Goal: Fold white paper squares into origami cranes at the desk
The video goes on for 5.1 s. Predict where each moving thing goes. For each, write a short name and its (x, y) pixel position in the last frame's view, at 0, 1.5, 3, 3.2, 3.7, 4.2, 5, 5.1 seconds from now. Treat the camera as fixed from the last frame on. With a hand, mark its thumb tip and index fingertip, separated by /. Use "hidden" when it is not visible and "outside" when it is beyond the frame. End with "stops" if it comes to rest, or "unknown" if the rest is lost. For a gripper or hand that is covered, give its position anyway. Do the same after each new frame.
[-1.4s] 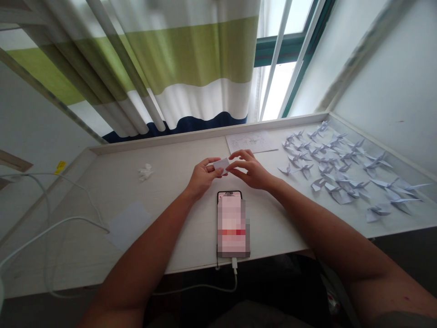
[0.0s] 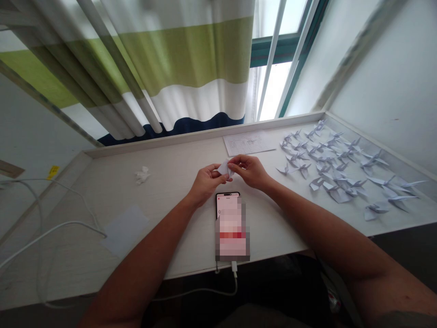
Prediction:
left hand: (234, 176)/(229, 169) (234, 177)/(226, 168) (233, 175)/(230, 175) (232, 173)/(230, 175) (232, 172)/(231, 173) (232, 170)/(229, 176) stops

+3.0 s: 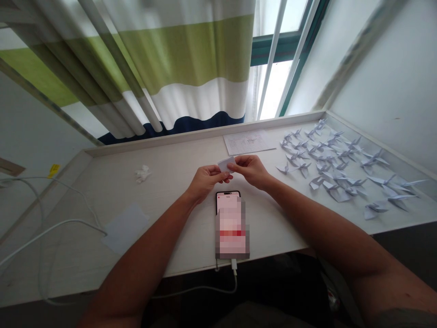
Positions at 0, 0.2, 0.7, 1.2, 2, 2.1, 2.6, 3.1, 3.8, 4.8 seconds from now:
left hand: (233, 174)/(230, 174) (232, 172)/(230, 174) (232, 170)/(231, 172) (232, 169)/(229, 175) (228, 165)/(229, 173) (230, 167)/(230, 173) (231, 170)/(231, 172) (231, 172)/(229, 180) (232, 171)/(229, 177) (228, 166)/(224, 172)
right hand: (227, 165)/(227, 170) (229, 164)/(227, 170) (228, 161)/(229, 166) (228, 167)/(226, 163) (228, 166)/(226, 157) (228, 166)/(226, 157) (228, 165)/(226, 157) (229, 168)/(222, 164) (228, 166)/(229, 164) (228, 166)/(228, 163)

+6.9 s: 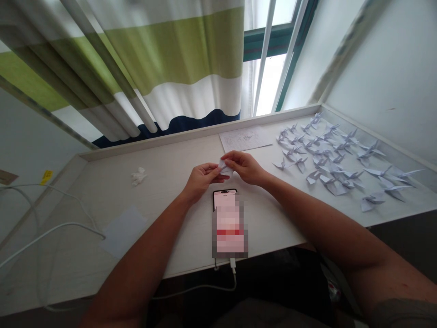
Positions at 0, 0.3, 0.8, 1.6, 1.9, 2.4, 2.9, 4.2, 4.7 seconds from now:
left hand: (225, 167)/(221, 168) (226, 167)/(222, 167) (223, 164)/(224, 170) (228, 167)/(223, 164) (229, 170)/(225, 166) (225, 165)/(217, 166) (223, 171)/(221, 163) (220, 163)/(214, 167) (219, 162)/(213, 166)
right hand: (223, 163)/(220, 162) (224, 164)/(221, 158) (224, 165)/(222, 156) (221, 164)/(222, 156) (221, 163)/(224, 156) (221, 163)/(228, 155) (221, 169)/(225, 156) (220, 175)/(220, 160) (218, 176)/(217, 162)

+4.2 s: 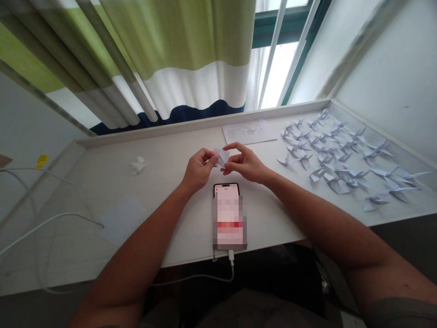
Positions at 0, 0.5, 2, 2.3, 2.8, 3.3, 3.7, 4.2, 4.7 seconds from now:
left hand: (222, 155)/(216, 159) (221, 154)/(214, 159) (222, 153)/(219, 158) (224, 154)/(220, 158) (226, 154)/(219, 160) (222, 153)/(219, 160) (225, 157)/(220, 158) (229, 158)/(220, 160) (233, 163)/(229, 167)
right hand: (222, 167)/(223, 153) (219, 168)/(220, 154) (219, 167)/(221, 156) (221, 158)/(219, 162) (222, 157)/(219, 165) (219, 163)/(218, 165) (221, 162)/(218, 162) (224, 154)/(226, 160) (226, 149)/(228, 156)

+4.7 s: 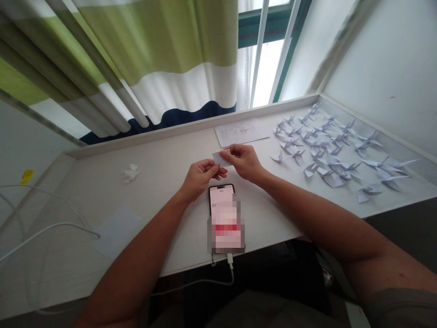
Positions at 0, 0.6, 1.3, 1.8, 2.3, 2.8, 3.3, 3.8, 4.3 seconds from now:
partly folded white origami paper: (221, 159) (217, 155) (218, 153) (214, 156) (217, 156) (216, 158) stops
left hand: (226, 165)/(222, 169) (217, 161)/(212, 154) (213, 157)/(208, 154) (218, 162)/(213, 162) (220, 164)/(215, 162) (225, 166)/(222, 167) (226, 166)/(222, 169) (223, 161)/(220, 162) (222, 164)/(222, 163)
right hand: (217, 152)/(220, 158) (219, 151)/(221, 154) (219, 160)/(214, 159) (218, 162)/(217, 164) (218, 159)/(220, 158) (217, 160)/(221, 155) (216, 157)/(223, 155) (214, 161)/(220, 149) (213, 158)/(218, 160)

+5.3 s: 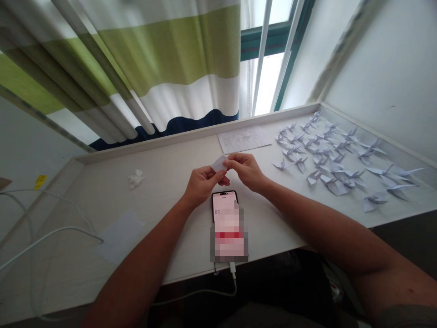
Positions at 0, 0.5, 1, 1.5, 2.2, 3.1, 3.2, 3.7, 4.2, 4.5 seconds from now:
partly folded white origami paper: (219, 164) (223, 171) (223, 173) (222, 170) (222, 164) (219, 167) (219, 167) stops
left hand: (230, 171)/(227, 174) (230, 178)/(226, 186) (226, 177)/(225, 181) (224, 169)/(225, 176) (224, 166)/(222, 176) (225, 169)/(226, 169) (224, 169)/(226, 170) (227, 168)/(227, 170) (228, 169)/(225, 177) (227, 167)/(225, 176)
right hand: (221, 161)/(226, 169) (220, 167)/(219, 164) (221, 169)/(221, 171) (220, 164)/(224, 167) (223, 160)/(219, 158) (218, 165)/(221, 166) (219, 165)/(221, 164) (218, 165)/(219, 162) (219, 167)/(220, 164) (222, 162)/(217, 156)

